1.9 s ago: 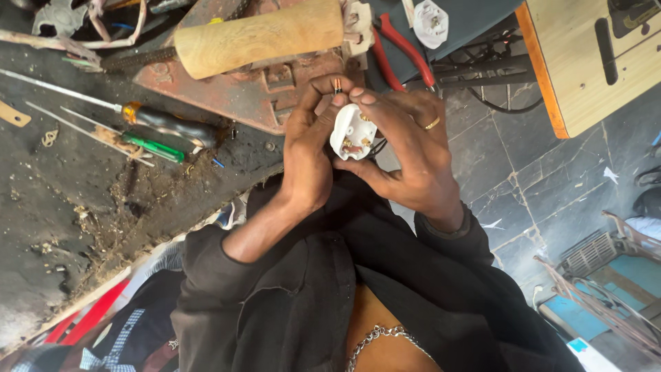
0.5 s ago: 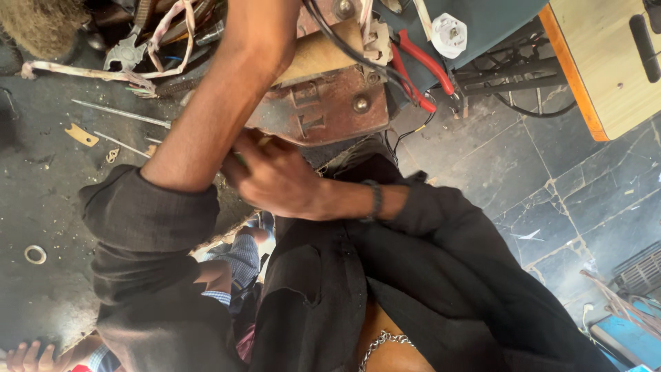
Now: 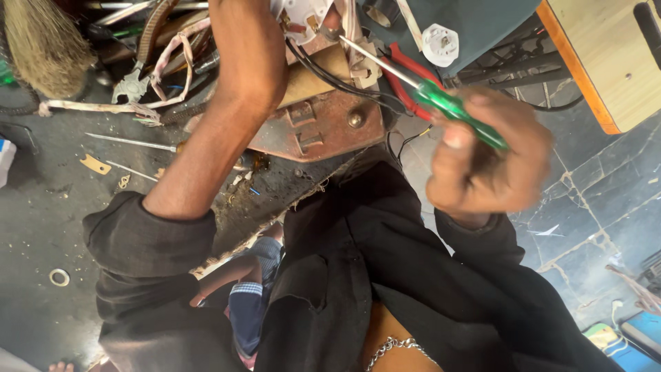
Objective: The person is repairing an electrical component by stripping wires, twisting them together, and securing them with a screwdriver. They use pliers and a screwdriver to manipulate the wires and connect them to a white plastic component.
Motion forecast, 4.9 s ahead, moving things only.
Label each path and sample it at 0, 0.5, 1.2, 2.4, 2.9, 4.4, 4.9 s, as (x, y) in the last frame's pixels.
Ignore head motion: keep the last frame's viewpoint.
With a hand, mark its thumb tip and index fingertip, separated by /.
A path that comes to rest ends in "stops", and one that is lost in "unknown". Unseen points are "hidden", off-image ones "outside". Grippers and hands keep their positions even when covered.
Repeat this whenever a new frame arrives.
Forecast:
white plastic plug body: (303, 17) (312, 19) (352, 21) (422, 5) outside outside outside
green-handled screwdriver: (439, 100) (498, 132) (432, 41) (478, 17) (473, 1) (450, 11) (447, 15)
black cable with stripped ends: (322, 74) (325, 79) (331, 77) (338, 117) (339, 121) (336, 117) (331, 115)
thin black wire: (405, 143) (405, 143) (405, 143) (405, 143) (405, 143) (405, 143) (387, 151)
left hand: outside outside outside (369, 18)/(372, 1) (377, 32)/(372, 14) (371, 19)/(357, 11) (370, 12)/(330, 25)
right hand: (452, 130)/(482, 107) (478, 138)/(508, 87) (389, 31)/(382, 22) (435, 17)/(450, 26) outside outside (427, 3)/outside

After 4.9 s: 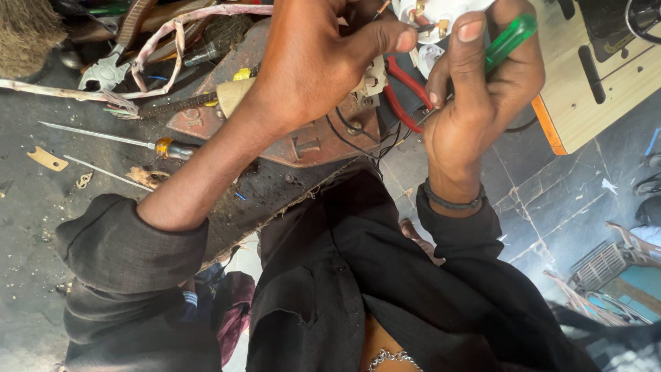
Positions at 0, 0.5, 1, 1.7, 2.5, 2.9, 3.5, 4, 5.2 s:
green-handled screwdriver: (501, 46) (498, 82) (446, 101) (461, 106) (498, 65) (505, 99) (551, 98) (534, 102) (520, 106)
thin black wire: (376, 158) (375, 157) (374, 160) (375, 157) (370, 158) (343, 197) stops
left hand: (408, 26)/(364, 33) (406, 27)/(386, 28) (408, 28)/(377, 27) (400, 29)/(374, 29) (410, 29)/(388, 29) (395, 15)/(395, 23) (390, 14)/(393, 22) stops
right hand: (471, 28)/(465, 6) (461, 36)/(494, 11) (438, 36)/(451, 26) (449, 36)/(465, 20) (465, 28)/(475, 4) (544, 69)/(547, 26) (524, 91)/(634, 77) (501, 81)/(602, 84) (475, 80)/outside

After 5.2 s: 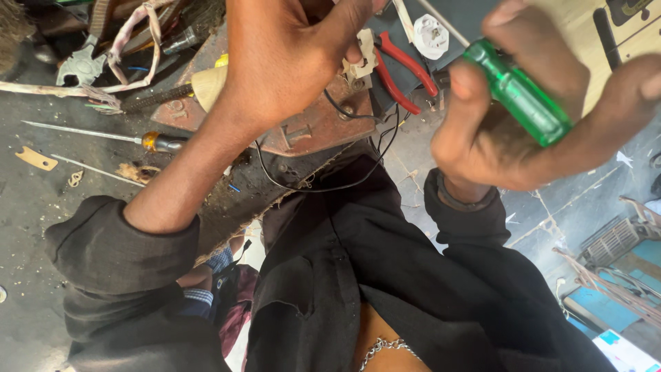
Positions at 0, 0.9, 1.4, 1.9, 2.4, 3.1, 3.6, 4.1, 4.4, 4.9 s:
white plastic plug body: hidden hidden hidden hidden (382, 4) (402, 3) (400, 6) (402, 8) hidden hidden
green-handled screwdriver: (506, 83) (504, 93) (504, 95) (500, 90) (500, 91) (515, 101) (499, 107) (502, 105) (511, 112) (506, 106)
left hand: outside outside outside/(370, 3) outside/(375, 2) outside/(365, 6) outside/(378, 10) outside/(378, 8) outside/(380, 7) outside/(371, 23) outside/(366, 24)
right hand: (460, 57)/outside (459, 58)/(637, 80) (464, 69)/(631, 85) (464, 53)/(614, 68) (462, 54)/(623, 62) (475, 73)/(647, 98) (467, 80)/(622, 112) (462, 81)/(618, 102) (461, 83)/(578, 72) (459, 71)/(566, 61)

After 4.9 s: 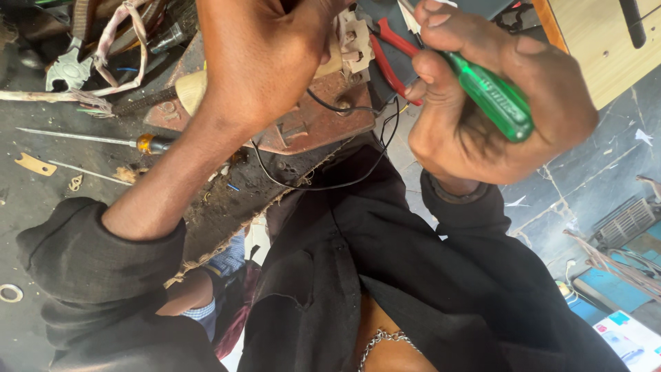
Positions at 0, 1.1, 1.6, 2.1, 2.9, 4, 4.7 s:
green-handled screwdriver: (480, 88) (473, 85) (462, 181) (294, 180) (573, 67) (418, 7) (300, 177)
black cable with stripped ends: (330, 107) (330, 112) (325, 104) (320, 95) (341, 107) (353, 105) (360, 105)
thin black wire: (330, 187) (335, 189) (358, 175) (381, 161) (348, 200) (362, 192) (392, 161)
right hand: (432, 53)/(535, 33) (431, 67)/(497, 72) (420, 139)/(420, 130) (264, 175)/(271, 149) (522, 59)/(565, 20) outside (273, 192)/(293, 157)

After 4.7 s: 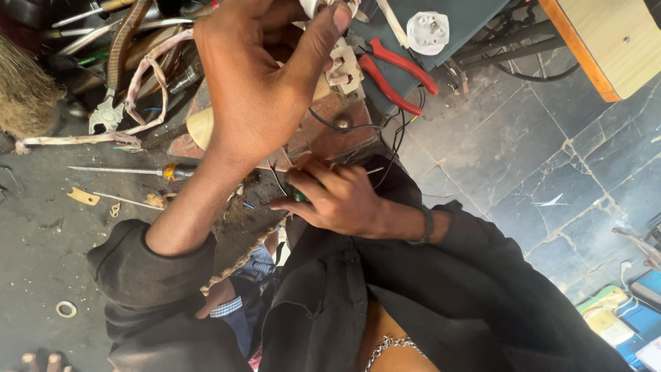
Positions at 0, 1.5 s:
white plastic plug body: (322, 6) (328, 20)
green-handled screwdriver: (299, 193) (391, 105)
black cable with stripped ends: (330, 125) (312, 90)
left hand: (336, 11)/outside outside/(305, 13)
right hand: (276, 209)/(291, 175) (347, 63)/(356, 53)

